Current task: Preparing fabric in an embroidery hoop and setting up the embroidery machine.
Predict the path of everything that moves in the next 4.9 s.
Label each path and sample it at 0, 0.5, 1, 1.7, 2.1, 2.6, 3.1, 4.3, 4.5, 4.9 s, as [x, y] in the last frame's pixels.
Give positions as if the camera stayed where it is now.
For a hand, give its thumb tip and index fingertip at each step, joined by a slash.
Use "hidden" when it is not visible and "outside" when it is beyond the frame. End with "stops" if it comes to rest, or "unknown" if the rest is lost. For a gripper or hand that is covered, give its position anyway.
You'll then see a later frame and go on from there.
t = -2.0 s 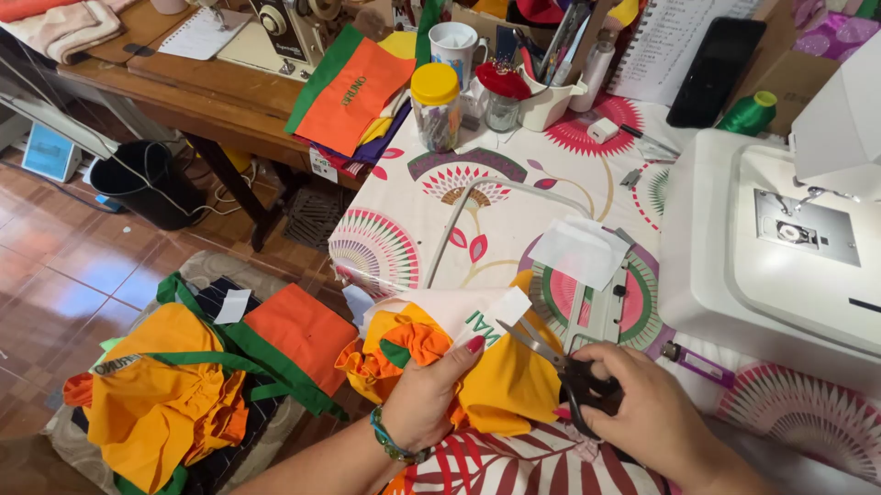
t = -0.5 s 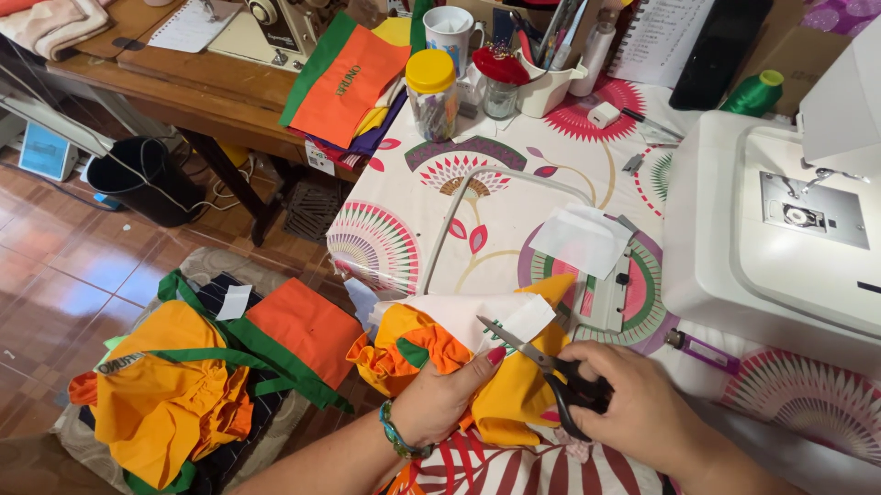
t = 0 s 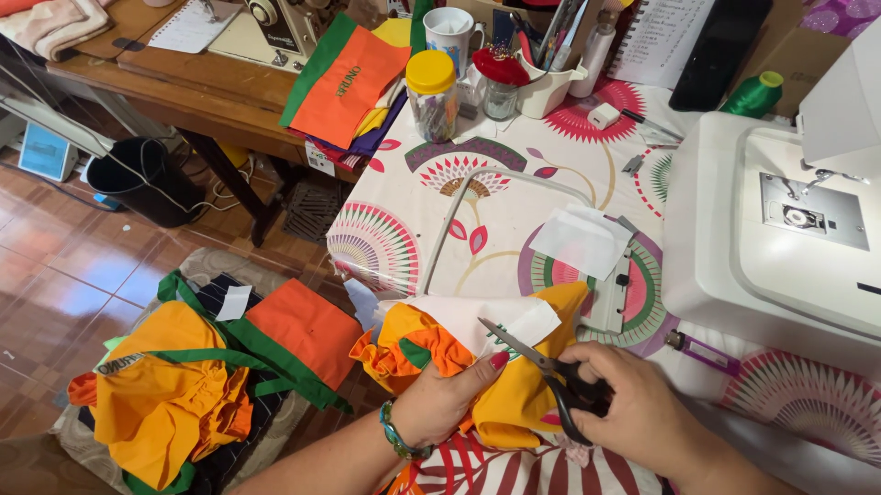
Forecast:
black-handled scissors: [553, 370] [556, 370] [562, 372] [526, 344] [540, 301] [576, 382] [581, 392] [582, 379] stops
yellow ruffled fabric piece with green lettering: [465, 366] [465, 366] [458, 366] [409, 409] [444, 384] [444, 364] [456, 374] [464, 383] stops
long white stabilizer strip: [479, 318] [482, 319] [482, 314] [512, 439] [524, 374] [499, 334] [504, 337] [527, 355] [534, 361] [531, 361]
left hand: [498, 354]/[518, 321] [498, 362]/[515, 329] [487, 347]/[511, 327] [482, 434]/[534, 405] [500, 384]/[514, 359] [470, 348]/[486, 328] [487, 346]/[498, 347] [497, 354]/[515, 347] [503, 355]/[526, 352] [499, 358]/[517, 356]
right hand: [578, 414]/[565, 359] [580, 408]/[569, 365] [574, 406]/[563, 372] [503, 392]/[488, 315] [525, 352]/[527, 288] [616, 420]/[585, 372] [611, 430]/[591, 378] [611, 399]/[585, 354] [605, 389]/[579, 347] [600, 392]/[575, 348]

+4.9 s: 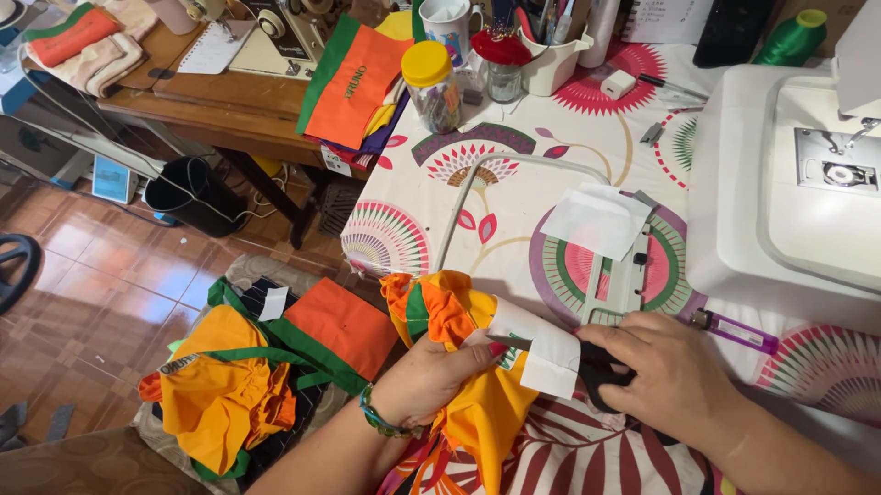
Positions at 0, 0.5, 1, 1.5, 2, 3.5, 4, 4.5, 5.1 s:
black-handled scissors: [589, 362] [594, 366] [607, 289] [602, 288] [596, 282] hidden [627, 245] [580, 263] [569, 260]
yellow ruffled fabric piece with green lettering: [465, 371] [467, 369] [508, 299] [511, 275] [514, 279] [217, 460] [130, 439] [160, 417] [172, 389]
long white stabilizer strip: [540, 346] [548, 348] [581, 264] [577, 259] hidden [490, 326] [490, 326] [490, 326] [509, 310]
left hand: [499, 346]/[518, 343] [506, 350]/[494, 359] [540, 261]/[504, 269] [542, 255]/[492, 256] [546, 256]/[498, 257] [228, 469]/[237, 443] [93, 419]/[72, 418] [198, 386]/[198, 389] [440, 354]/[416, 337]
right hand: [614, 375]/[584, 331] [615, 379]/[586, 337] [621, 313]/[603, 262] [618, 312]/[610, 266] [612, 309]/[600, 274] unknown

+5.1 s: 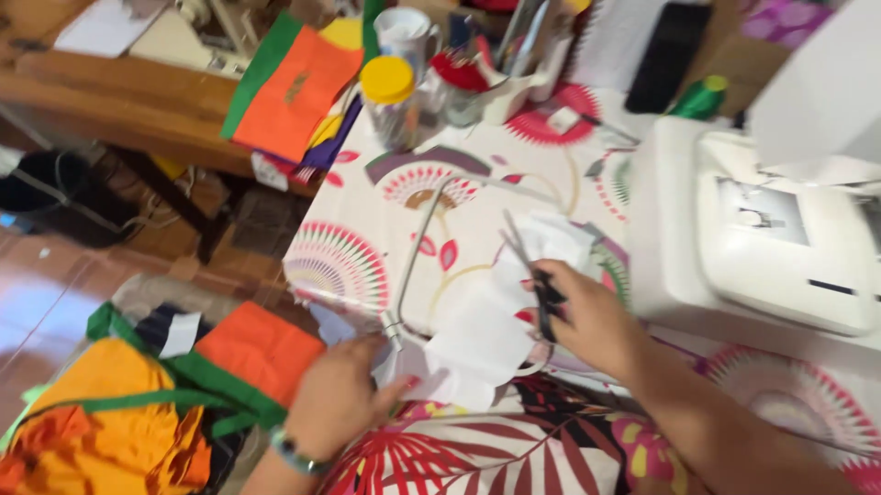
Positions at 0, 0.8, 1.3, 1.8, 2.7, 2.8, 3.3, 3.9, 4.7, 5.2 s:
black-handled scissors: [537, 279] [770, 427] hidden hidden hidden hidden hidden hidden hidden [867, 382]
long white stabilizer strip: [475, 330] [440, 308] [377, 349] [341, 298] [432, 264] [443, 244] [416, 209] [448, 205] [460, 228] [461, 233]
small white stabilizer square: [557, 241] [557, 241] [557, 241] [557, 241] [515, 197] [497, 152] [490, 143] [505, 149] stops
left hand: [404, 379]/[375, 361] [393, 387]/[386, 372] [316, 379]/[335, 372] [286, 294]/[312, 277] [420, 214]/[400, 203] [428, 205]/[410, 197] [433, 195]/[412, 190] [457, 188]/[425, 164] [433, 243]/[439, 195] [425, 238]/[436, 196]
right hand: [536, 318]/[530, 272] [797, 474]/[816, 461] unknown

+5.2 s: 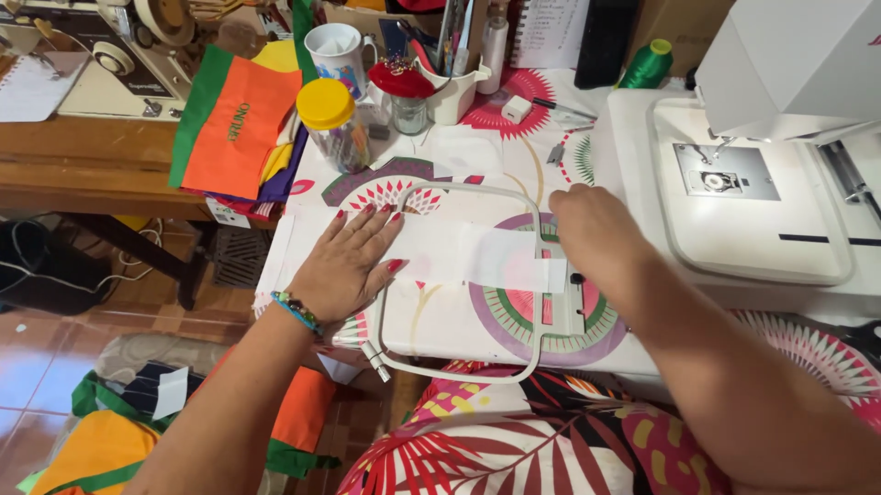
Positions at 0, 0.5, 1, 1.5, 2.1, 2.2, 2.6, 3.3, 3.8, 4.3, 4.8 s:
long white stabilizer strip: [434, 253] [432, 256] [426, 252] [419, 243] [419, 243] [419, 243] [419, 243] [396, 253] [387, 259] stops
left hand: [398, 264]/[402, 218] [397, 266]/[398, 221] [386, 267]/[387, 225] [392, 263]/[390, 220] [385, 265]/[385, 218] [382, 266]/[384, 219] [382, 270]/[383, 222] [513, 268]/[513, 259] [523, 269]/[521, 273] [529, 267]/[492, 275] [518, 253]/[490, 270]
right hand: [568, 214]/[564, 224] [589, 204]/[579, 205] [555, 248]/[554, 242] [536, 329]/[543, 275] [539, 319]/[544, 271] [540, 319]/[545, 270] [541, 318]/[546, 272] [541, 309]/[547, 268] [533, 275]/[535, 270] [605, 378]/[591, 349] [523, 273]/[543, 275]

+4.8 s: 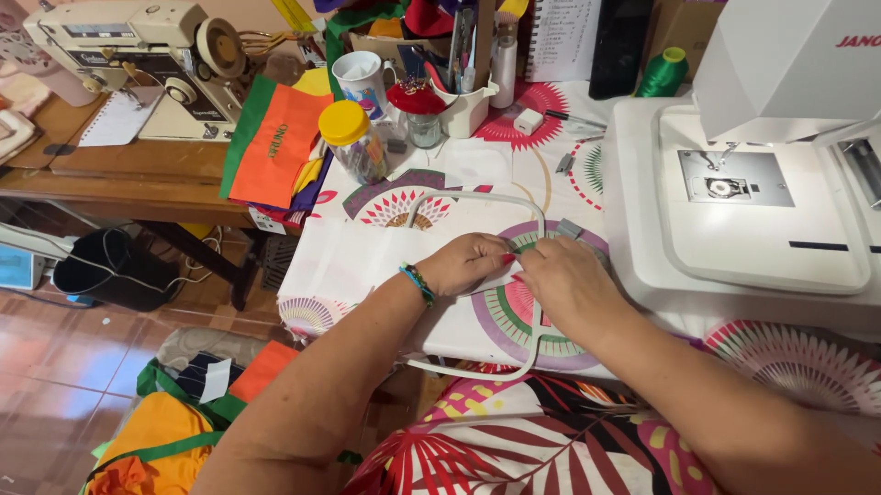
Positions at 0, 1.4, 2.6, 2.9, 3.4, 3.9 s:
long white stabilizer strip: [385, 261] [411, 256] [428, 262] stops
clear jar with yellow lid: [354, 142] [354, 142] [354, 142] [354, 142] [352, 141] [320, 206]
left hand: [511, 255]/[486, 272] [527, 315]/[542, 272] [398, 274]/[397, 238] [395, 274]/[395, 237] [381, 153]/[314, 128] [349, 224]/[300, 202]
right hand: [519, 276]/[537, 278] [549, 334]/[547, 287] stops

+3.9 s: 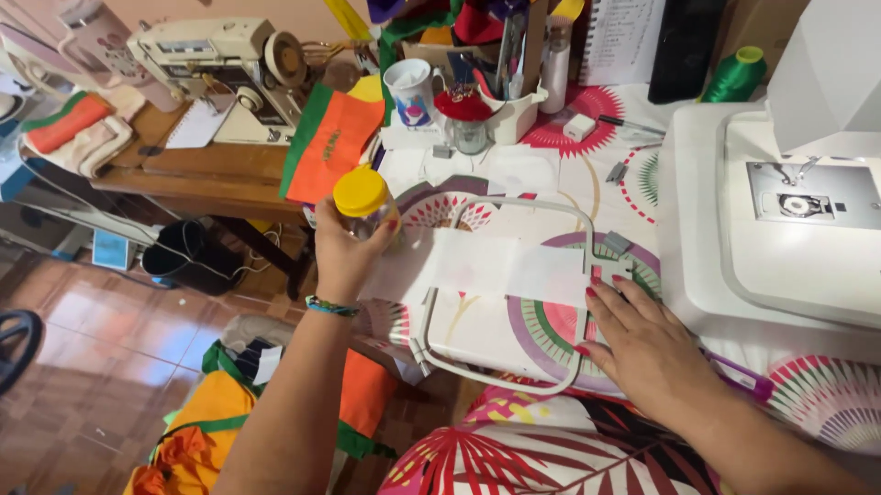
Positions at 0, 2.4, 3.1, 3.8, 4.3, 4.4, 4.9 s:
plain orange fabric with green band: [361, 399] [361, 399] [408, 450] [481, 257] [499, 267] stops
left hand: [392, 224]/[348, 202] [268, 395]/[267, 399] [416, 456]/[435, 404] [397, 188]/[389, 185] [427, 211]/[421, 209] [432, 214]/[426, 213] [424, 225]/[424, 219]
right hand: [586, 348]/[590, 295] [649, 346]/[639, 328] [516, 405]/[510, 399] [578, 211]/[569, 189] [578, 227]/[578, 220] [579, 230]/[579, 224] [581, 230]/[586, 223]

